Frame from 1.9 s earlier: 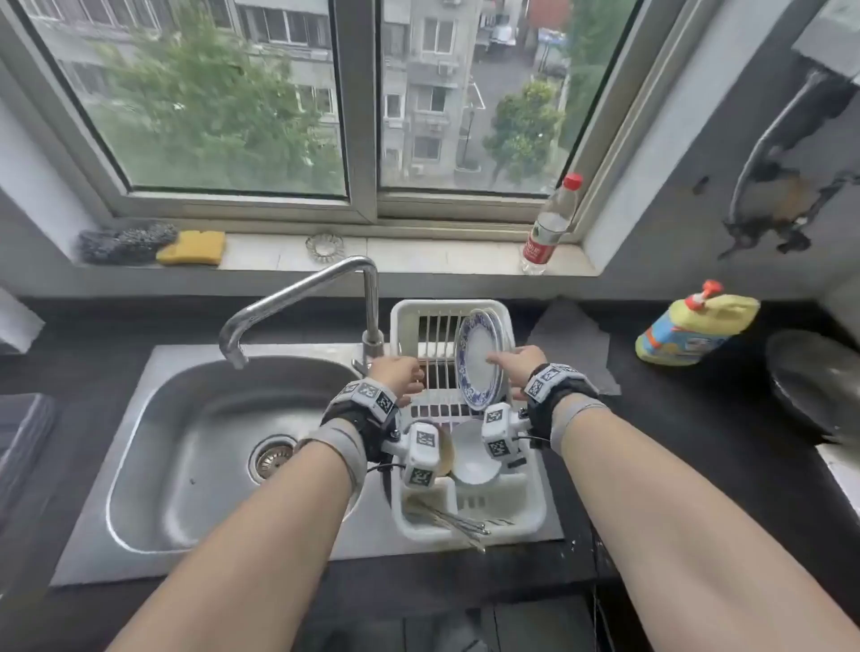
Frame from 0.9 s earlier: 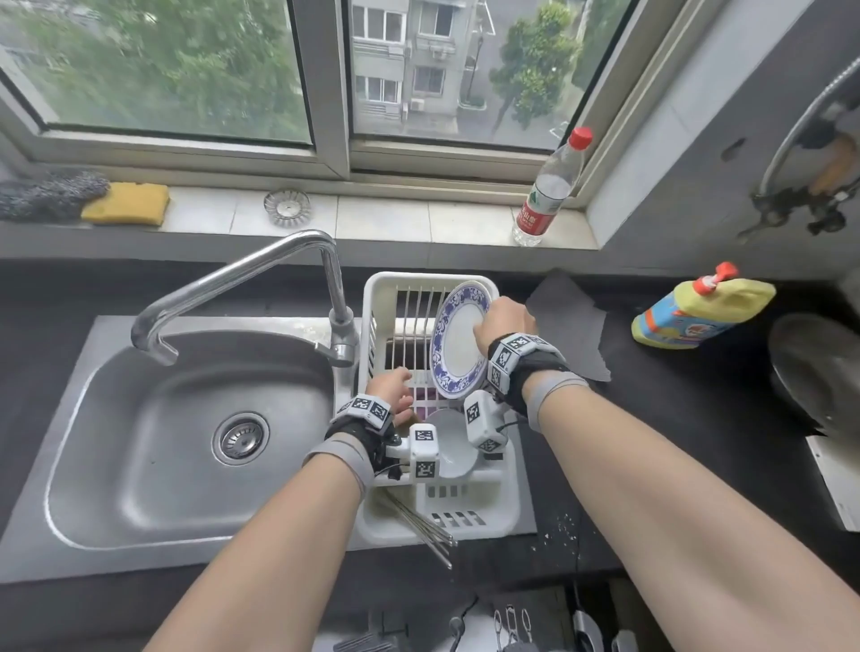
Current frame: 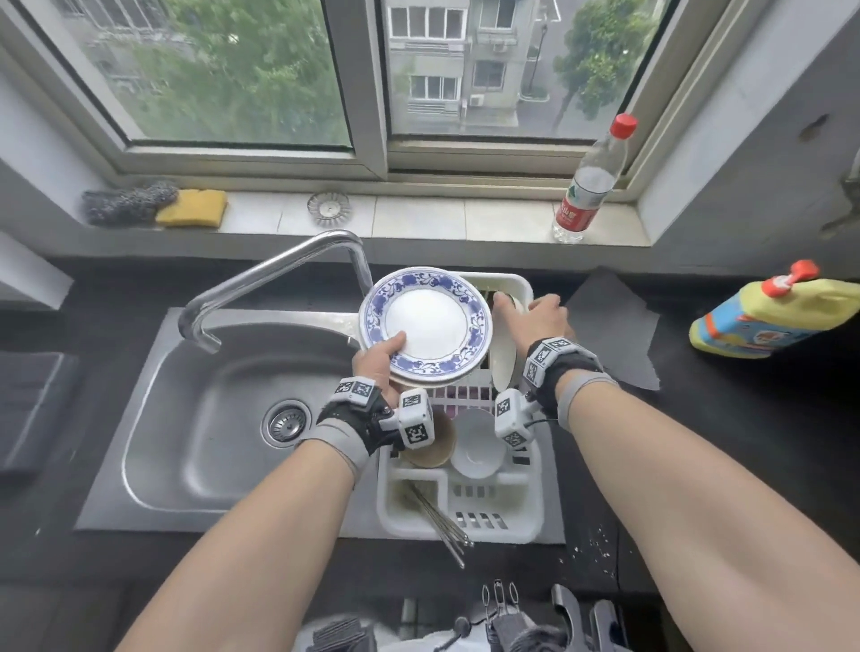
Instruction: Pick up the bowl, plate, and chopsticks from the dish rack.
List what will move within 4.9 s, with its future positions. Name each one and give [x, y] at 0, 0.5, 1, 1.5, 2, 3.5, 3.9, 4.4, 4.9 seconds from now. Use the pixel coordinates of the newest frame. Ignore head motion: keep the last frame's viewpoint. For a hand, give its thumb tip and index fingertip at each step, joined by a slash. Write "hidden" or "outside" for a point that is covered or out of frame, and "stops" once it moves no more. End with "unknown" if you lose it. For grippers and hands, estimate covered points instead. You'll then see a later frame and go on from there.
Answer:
blue-patterned plate: [425, 323] [414, 362] [433, 355] [409, 367] [377, 413] [355, 451] [366, 449] [363, 445] [357, 444]
white plate with dark rim: [503, 347] [506, 336] [462, 328] [409, 345] [372, 393] [358, 430] [363, 429] stops
small white bowl: [476, 444] [476, 444] [476, 444] [476, 444] [473, 444] [349, 411] [353, 408] [356, 407] [355, 417]
small brown bowl: [429, 441] [429, 441] [429, 441] [429, 441] [429, 441] [429, 441] [449, 403] [437, 385] [258, 523]
left hand: [413, 343]/[406, 343] [402, 366]/[393, 369] [383, 332]/[415, 361] [333, 346]/[386, 357] [303, 410]/[358, 401] [274, 449]/[321, 438] [288, 449]/[332, 436] [285, 441]/[329, 441] [282, 438]/[329, 443]
right hand: [497, 297]/[534, 311] [545, 320]/[551, 308] [506, 324]/[502, 321] [451, 318]/[466, 306] [500, 427]/[502, 432] [482, 427]/[476, 408] [462, 405]/[456, 408] [449, 369]/[460, 370] [361, 418]/[360, 417]

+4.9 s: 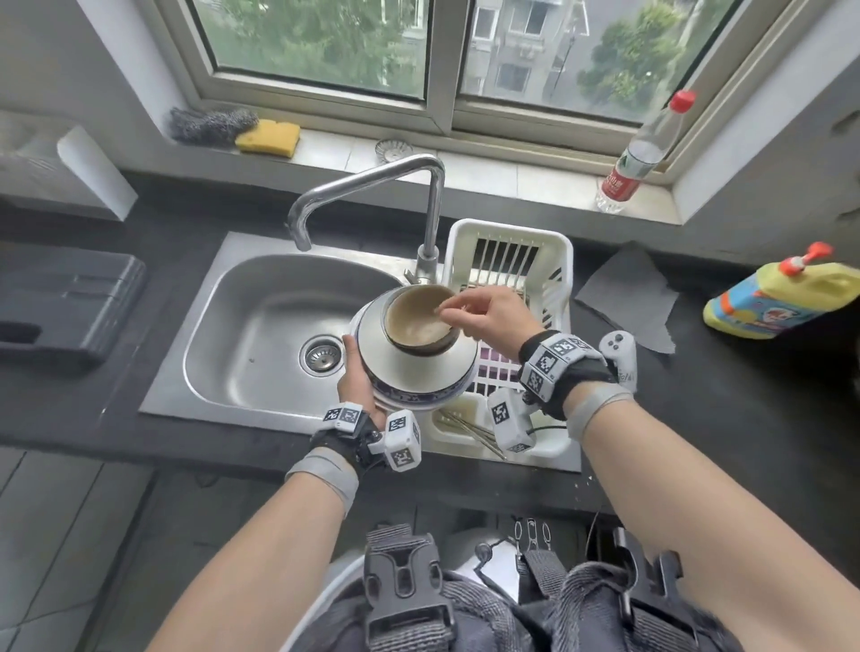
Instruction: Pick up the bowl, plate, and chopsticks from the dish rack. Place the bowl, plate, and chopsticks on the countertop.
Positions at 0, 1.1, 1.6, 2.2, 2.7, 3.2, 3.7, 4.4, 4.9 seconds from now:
blue-patterned plate: [414, 355] hidden [414, 389] [610, 480] outside outside outside outside outside
white plate with dark rim: [417, 343] hidden [419, 375] [619, 467] outside outside outside outside outside
small brown bowl: [422, 317] hidden [422, 363] [697, 511] outside hidden hidden hidden hidden
bunch of metal chopsticks: [469, 430] hidden [497, 425] [733, 511] outside outside hidden hidden outside

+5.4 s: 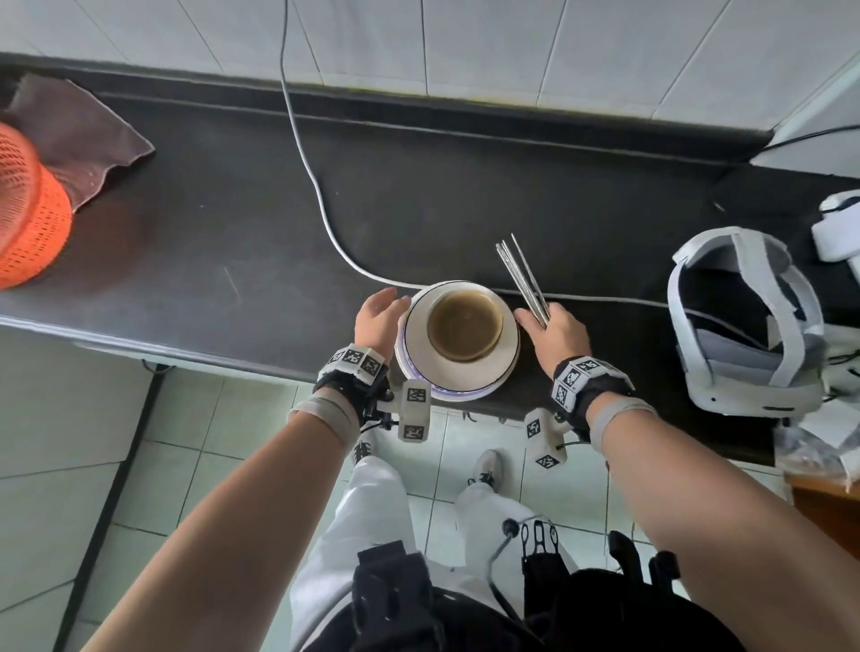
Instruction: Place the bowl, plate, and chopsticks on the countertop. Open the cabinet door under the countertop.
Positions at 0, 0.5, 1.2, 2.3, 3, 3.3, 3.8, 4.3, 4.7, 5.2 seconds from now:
small brown bowl: [464, 325] [464, 325] [464, 325] [445, 336] stops
bunch of metal chopsticks: [525, 284] [448, 282] [494, 275] [455, 297] [463, 310] [483, 336] stops
pale blue cabinet door: [289, 380] [289, 380] [289, 380] [289, 380] [289, 380] [289, 380] [289, 380] [378, 403] [350, 428] [341, 435]
pale blue cabinet door: [578, 426] [578, 426] [578, 426] [578, 426] [578, 426] [578, 426] [578, 426] [596, 436] [619, 483] [647, 517]
left hand: [410, 301]/[396, 293] [386, 236]/[412, 228] [386, 261]/[396, 271] [422, 340]/[413, 337] [402, 348]/[405, 364] [411, 419]/[414, 424] [457, 420]/[456, 411] [471, 426]/[468, 423] [422, 508]/[424, 506] unknown
right hand: [519, 308]/[536, 328] [456, 301]/[488, 318] [513, 302]/[523, 316] [489, 320]/[482, 299] [516, 341]/[527, 370] [515, 449]/[511, 467] [500, 429]/[510, 416] [499, 468]/[501, 459] [512, 534]/[538, 545] [563, 619]/[607, 619]

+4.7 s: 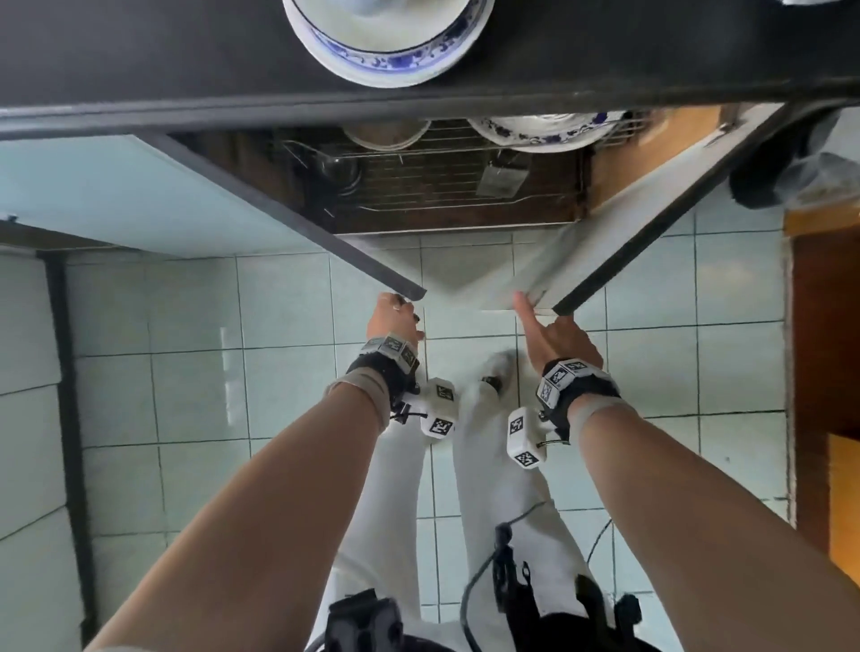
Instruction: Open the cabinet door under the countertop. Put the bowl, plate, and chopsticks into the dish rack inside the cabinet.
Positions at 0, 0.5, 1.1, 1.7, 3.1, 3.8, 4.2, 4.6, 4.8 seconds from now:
pale blue cabinet door: [275, 215] [261, 237] [250, 254] [193, 293] [207, 280] stops
pale blue cabinet door: [645, 215] [690, 282] [689, 252] stops
right hand: [525, 290]/[555, 310] [596, 377]/[645, 366] [397, 328]/[394, 324] [323, 401]/[277, 400] outside outside outside outside outside

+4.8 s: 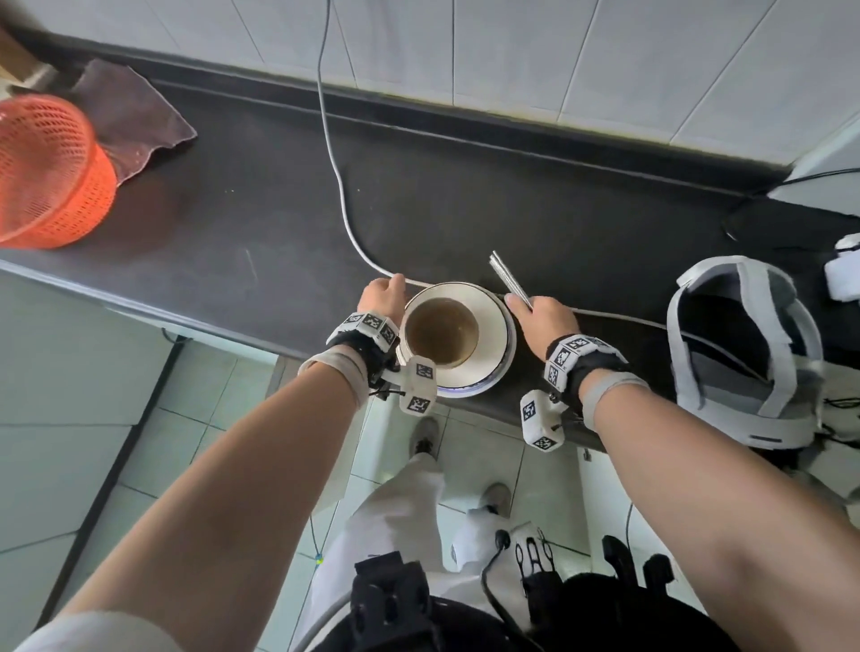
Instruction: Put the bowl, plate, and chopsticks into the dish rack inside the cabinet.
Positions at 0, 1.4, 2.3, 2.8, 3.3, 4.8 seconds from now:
blue-patterned plate: [457, 343] [437, 445] [416, 461] [438, 396] [441, 354] [448, 346]
white plate with dark rim: [456, 335] [436, 442] [415, 456] [436, 390] [441, 349] [448, 339]
small brown bowl: [441, 332] [433, 450] [416, 473] [437, 397] [440, 347] [447, 337]
bunch of metal chopsticks: [512, 281] [495, 413] [459, 435] [472, 372] [479, 335] [485, 338]
left hand: [404, 280]/[408, 302] [380, 442]/[379, 442] [380, 456]/[378, 443] [401, 394]/[398, 388] [406, 350]/[402, 342] [434, 341]/[425, 324]
right hand: [509, 296]/[520, 323] [481, 451]/[498, 448] [451, 460]/[467, 462] [477, 398]/[483, 393] [477, 360]/[483, 354] [477, 352]/[487, 352]

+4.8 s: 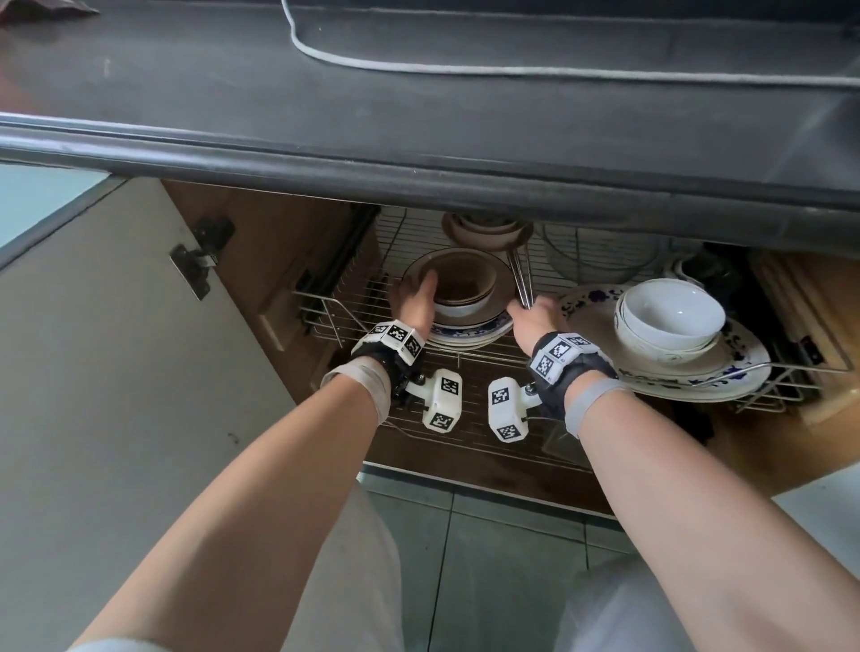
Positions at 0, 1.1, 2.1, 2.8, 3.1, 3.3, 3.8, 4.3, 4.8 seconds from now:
bunch of metal chopsticks: [521, 280] [530, 265] [478, 311] [478, 416] [602, 406] [621, 426] [591, 406] [593, 416] [592, 417]
left hand: [440, 264]/[418, 280] [428, 267]/[406, 268] [444, 280]/[438, 289] [477, 402]/[480, 434] [527, 417]/[525, 422] [547, 419]/[542, 421] [532, 415]/[532, 419] [514, 420]/[513, 423] [524, 412]/[524, 416]
right hand: [512, 299]/[526, 310] [495, 259]/[516, 294] [469, 347]/[489, 357] [499, 431]/[504, 460] [615, 424]/[612, 452] [635, 443]/[633, 447] [627, 420]/[612, 423] [619, 433]/[610, 424] [605, 429]/[612, 433]

